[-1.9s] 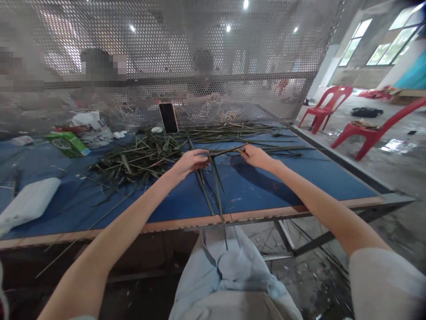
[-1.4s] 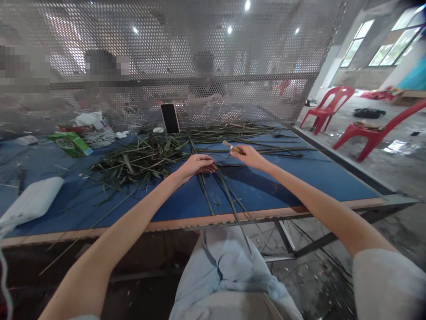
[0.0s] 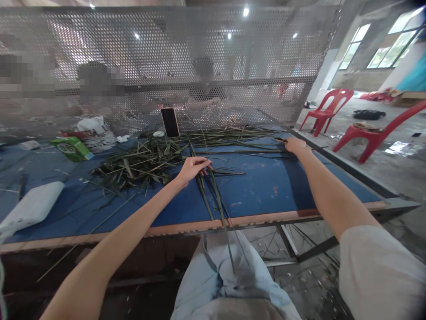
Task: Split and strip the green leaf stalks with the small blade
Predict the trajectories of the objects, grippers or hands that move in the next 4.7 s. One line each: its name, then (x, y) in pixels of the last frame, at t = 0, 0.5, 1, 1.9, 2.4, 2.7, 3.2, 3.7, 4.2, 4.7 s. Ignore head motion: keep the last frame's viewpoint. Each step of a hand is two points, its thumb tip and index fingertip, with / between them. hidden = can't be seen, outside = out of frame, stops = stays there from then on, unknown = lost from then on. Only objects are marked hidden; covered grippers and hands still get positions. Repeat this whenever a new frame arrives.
small blade with yellow handle: (283, 140) (276, 131) (243, 143) (238, 148) (238, 142) (241, 138) (242, 140) (241, 140) (242, 136) (258, 133)
right hand: (286, 143)/(285, 142) (277, 132)/(276, 130) (242, 137)/(241, 136) (233, 143)/(234, 143) (230, 141)/(232, 141) (231, 141)/(234, 143) (231, 143)/(234, 141) (230, 144)/(234, 146) (232, 142)/(232, 142) (253, 131)/(253, 130)

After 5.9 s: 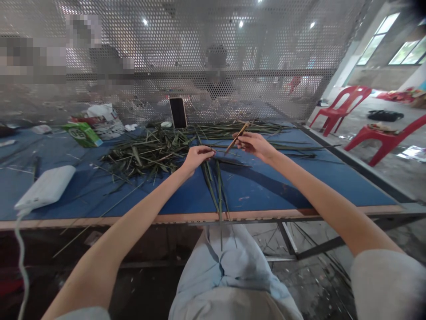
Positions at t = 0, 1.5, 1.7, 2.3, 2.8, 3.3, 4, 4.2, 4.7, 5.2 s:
small blade with yellow handle: (236, 140) (233, 153) (233, 153) (231, 153) (231, 153) (230, 152) stops
right hand: (237, 137)/(233, 137) (228, 153)/(230, 159) (228, 153)/(230, 160) (228, 155)/(230, 156) (228, 154)/(231, 154) stops

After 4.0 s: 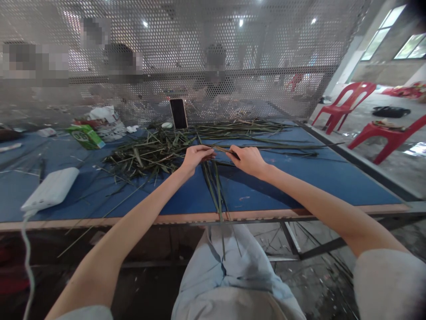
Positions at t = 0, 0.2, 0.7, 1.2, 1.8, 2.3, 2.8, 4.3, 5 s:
small blade with yellow handle: (230, 152) (229, 151) (228, 151) (228, 150) (229, 150) (227, 150) (233, 141) (232, 153) (241, 154)
left hand: (217, 149)/(214, 151) (218, 149)/(216, 152) (219, 150)/(215, 151) (213, 149)/(212, 152) (216, 147)/(214, 150) (217, 150)/(215, 152) (215, 153)/(214, 155) (216, 144)/(220, 147) (220, 156)/(223, 153)
right hand: (228, 154)/(231, 153) (227, 154)/(231, 152) (227, 153)/(231, 153) (228, 151)/(231, 154) (229, 150)/(227, 153) (229, 152)/(229, 154) (237, 139)/(236, 144) (226, 155)/(222, 152) (231, 150)/(225, 148)

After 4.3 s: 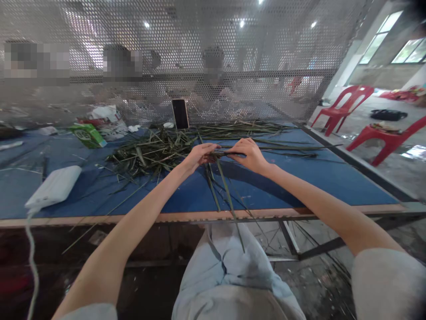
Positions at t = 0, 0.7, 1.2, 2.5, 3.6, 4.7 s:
bunch of long green leaf strips: (215, 161) (218, 160) (216, 155) stops
small blade with yellow handle: (233, 153) (242, 154) (248, 155) (236, 147) (234, 152) (233, 154)
left hand: (218, 144)/(221, 147) (222, 155)/(224, 153) (216, 147)/(214, 146) (214, 146)/(214, 143) (216, 147)/(216, 143) (219, 149)/(216, 146)
right hand: (228, 155)/(224, 152) (232, 150)/(226, 148) (250, 135)/(248, 135) (234, 145)/(231, 151) (231, 153)/(231, 154) (230, 154)/(231, 154)

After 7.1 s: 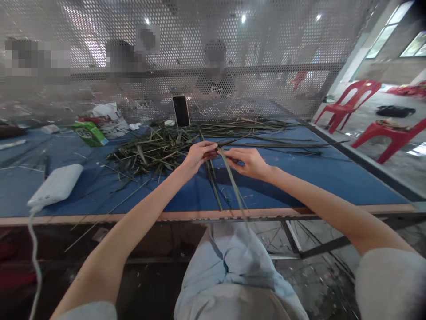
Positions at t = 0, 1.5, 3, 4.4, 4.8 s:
right hand: (228, 160)/(221, 158) (225, 155)/(227, 164) (227, 152)/(232, 164) (228, 151)/(238, 163) (228, 152)/(238, 163)

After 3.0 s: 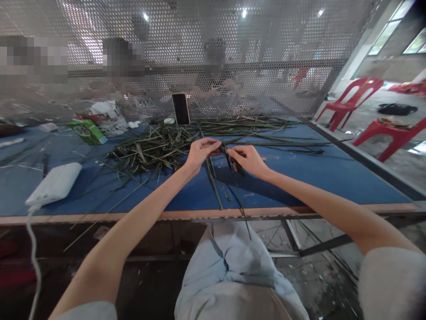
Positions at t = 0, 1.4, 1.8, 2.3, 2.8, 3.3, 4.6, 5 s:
left hand: (222, 143)/(220, 144) (224, 144)/(222, 144) (225, 143)/(222, 145) (225, 143)/(222, 144) (225, 144)/(223, 144) (225, 143)/(223, 145) (223, 143)/(220, 141) (229, 148)/(226, 146)

